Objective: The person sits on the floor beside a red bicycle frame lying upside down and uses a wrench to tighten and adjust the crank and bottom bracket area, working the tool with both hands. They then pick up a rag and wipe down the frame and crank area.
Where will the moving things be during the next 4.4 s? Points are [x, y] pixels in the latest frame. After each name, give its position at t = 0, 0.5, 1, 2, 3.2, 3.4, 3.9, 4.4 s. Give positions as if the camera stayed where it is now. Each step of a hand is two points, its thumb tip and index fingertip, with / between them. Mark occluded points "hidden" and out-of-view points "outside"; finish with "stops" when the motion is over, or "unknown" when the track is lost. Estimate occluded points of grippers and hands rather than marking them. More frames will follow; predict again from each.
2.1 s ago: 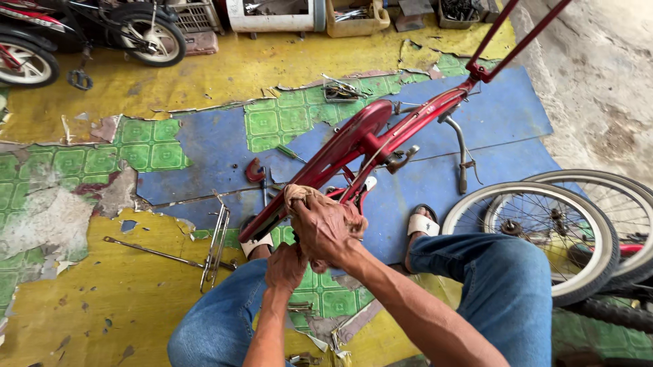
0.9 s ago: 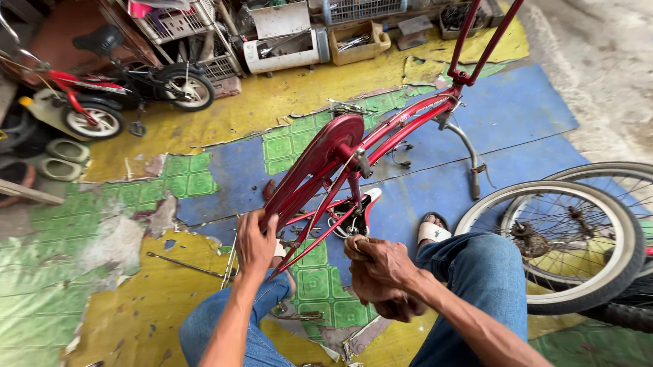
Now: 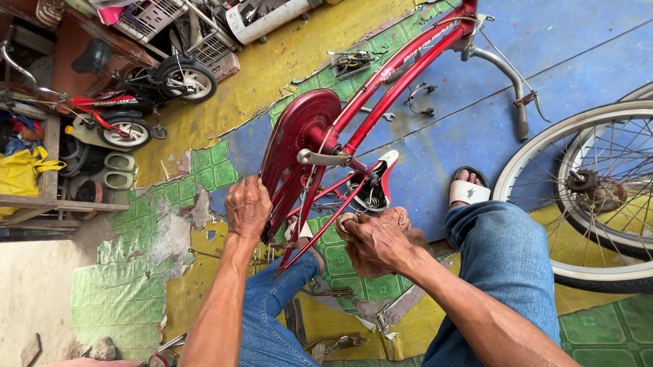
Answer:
left hand: [258, 183]/[258, 181] [257, 182]/[255, 178] [264, 184]/[256, 177] [271, 185]/[254, 181] stops

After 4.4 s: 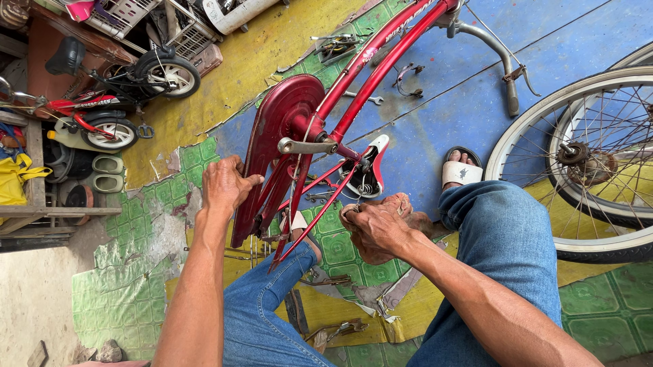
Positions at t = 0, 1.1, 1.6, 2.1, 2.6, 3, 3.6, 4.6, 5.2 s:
left hand: [262, 180]/[240, 179] [246, 191]/[236, 182] [243, 180]/[242, 175] [246, 182]/[246, 176] [247, 180]/[247, 177] [256, 175]/[246, 179] [249, 177]/[246, 179] [245, 178]/[242, 175] [240, 179]/[241, 175]
right hand: [358, 233]/[356, 222] [356, 218]/[354, 217] [364, 220]/[362, 217] [365, 227]/[365, 220] [370, 229]/[368, 222] [363, 222]/[362, 218] stops

